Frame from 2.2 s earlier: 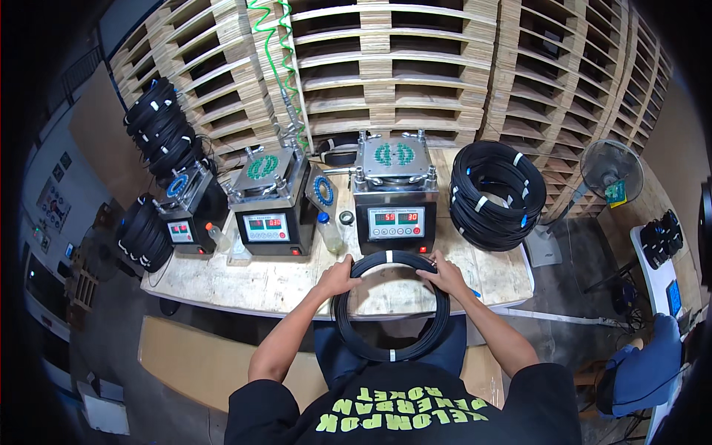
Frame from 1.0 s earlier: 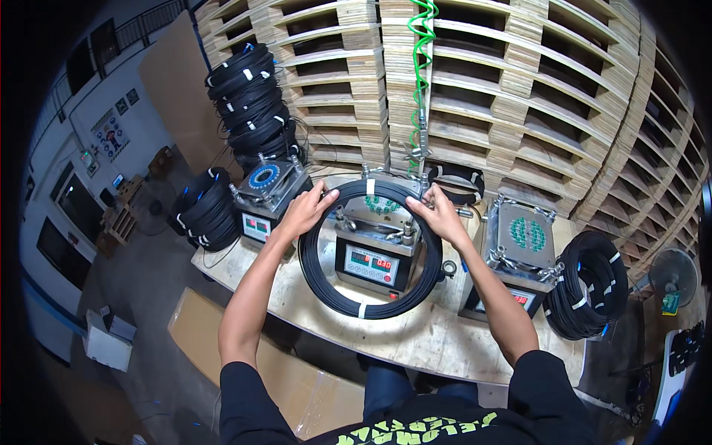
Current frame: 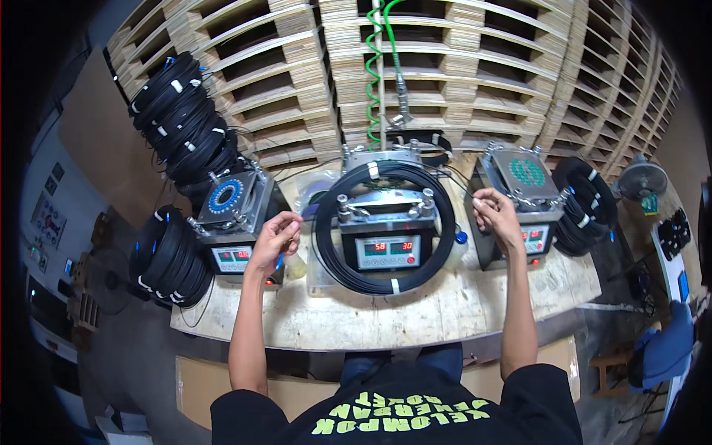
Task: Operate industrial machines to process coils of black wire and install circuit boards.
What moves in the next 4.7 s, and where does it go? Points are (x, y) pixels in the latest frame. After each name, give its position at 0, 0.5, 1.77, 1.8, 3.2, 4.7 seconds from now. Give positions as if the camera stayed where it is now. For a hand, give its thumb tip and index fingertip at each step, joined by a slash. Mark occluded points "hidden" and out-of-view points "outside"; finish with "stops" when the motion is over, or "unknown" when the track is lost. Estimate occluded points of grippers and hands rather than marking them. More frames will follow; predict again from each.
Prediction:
left hand: (295, 223)/(299, 221) (259, 222)/(258, 194) (359, 153)/(360, 151) (359, 154)/(360, 152) (369, 159)/(368, 153) (376, 152)/(379, 152)
right hand: (476, 201)/(475, 199) (504, 169)/(496, 162) (401, 160)/(395, 156) (400, 161)/(396, 156) (391, 165)/(392, 158) (393, 155)/(401, 164)

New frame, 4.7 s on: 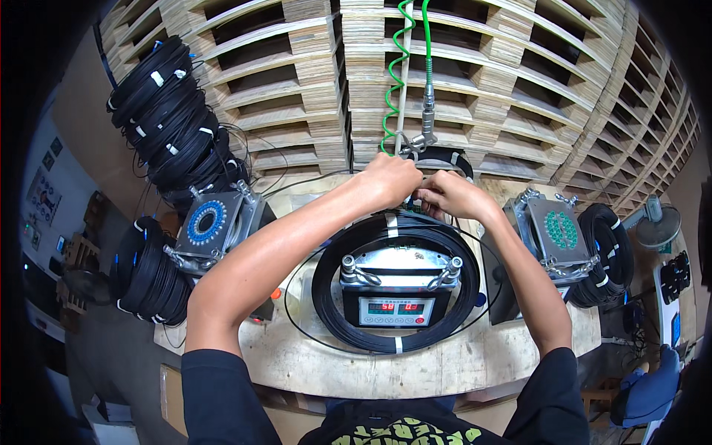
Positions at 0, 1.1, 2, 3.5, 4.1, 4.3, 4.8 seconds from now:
left hand: (394, 188)/(397, 188) (389, 163)/(394, 176) (379, 188)/(402, 189) (371, 170)/(383, 164) (349, 165)/(348, 173) (342, 161)/(349, 159) (350, 167)/(347, 177)
right hand: (416, 195)/(423, 205) (422, 161)/(421, 173) (432, 172)/(433, 176) (443, 171)/(438, 173) stops

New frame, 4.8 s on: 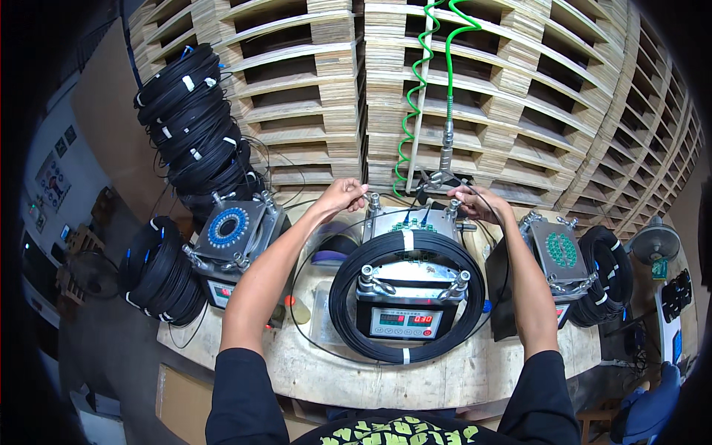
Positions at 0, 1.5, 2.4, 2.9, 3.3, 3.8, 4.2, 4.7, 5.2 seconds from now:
left hand: (368, 187)/(364, 196) (357, 283)/(347, 276) (351, 280)/(347, 282) (349, 281)/(344, 281) (349, 281)/(342, 281) (349, 282)/(343, 283) (349, 282)/(344, 284) (325, 277)/(331, 266) (344, 258)/(353, 247)
right hand: (455, 194)/(450, 196) (440, 297)/(456, 267) (471, 295)/(482, 285) (472, 298)/(476, 292) (477, 290)/(481, 281) (465, 304)/(471, 302) (422, 334)/(431, 322) (467, 300)/(475, 295) (483, 262)/(473, 255)

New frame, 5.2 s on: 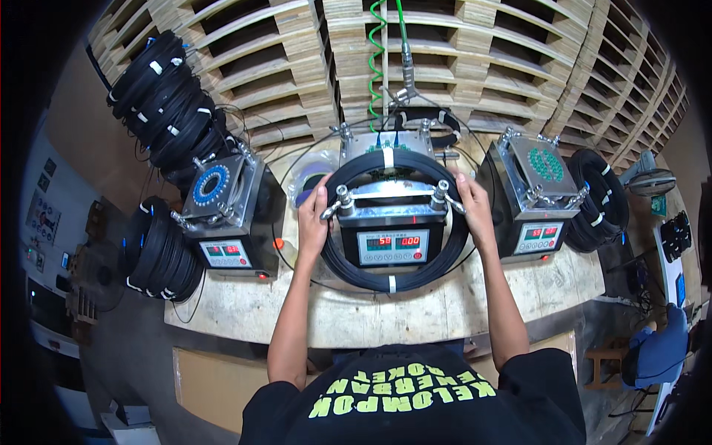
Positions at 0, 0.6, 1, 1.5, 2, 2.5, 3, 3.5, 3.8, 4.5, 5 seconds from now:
left hand: (321, 188)/(331, 179) (321, 206)/(323, 203) (312, 189)/(321, 199) (340, 119)/(344, 131) (353, 135)/(345, 135) (354, 131)/(342, 129) (357, 137)/(337, 122) (353, 141)/(340, 121) (353, 139)/(335, 117) (359, 136)/(336, 112) (354, 135)/(331, 117)
right hand: (462, 176)/(453, 172) (452, 208)/(459, 204) (468, 163)/(461, 166) (431, 117)/(432, 127) (418, 124)/(428, 129) (418, 118)/(430, 120) (416, 129)/(431, 120) (418, 137)/(434, 123) (420, 132)/(433, 118) (421, 136)/(432, 118) (409, 133)/(424, 112)

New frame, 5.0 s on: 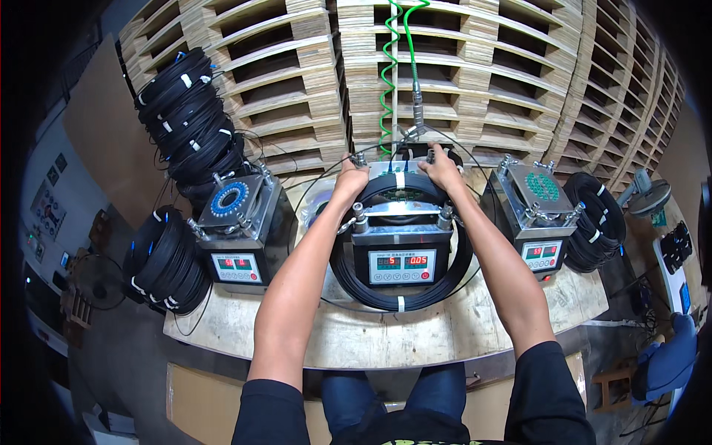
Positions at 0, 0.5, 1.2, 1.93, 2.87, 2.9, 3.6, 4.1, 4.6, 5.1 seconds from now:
right hand: (417, 163)/(430, 145) (422, 147)/(432, 148) (425, 153)/(431, 147) (428, 146)/(440, 145) (429, 154)/(438, 144) (429, 154)/(438, 144) (425, 149)/(442, 146) (425, 150)/(441, 150) (426, 149)/(446, 142) (426, 155)/(441, 142)

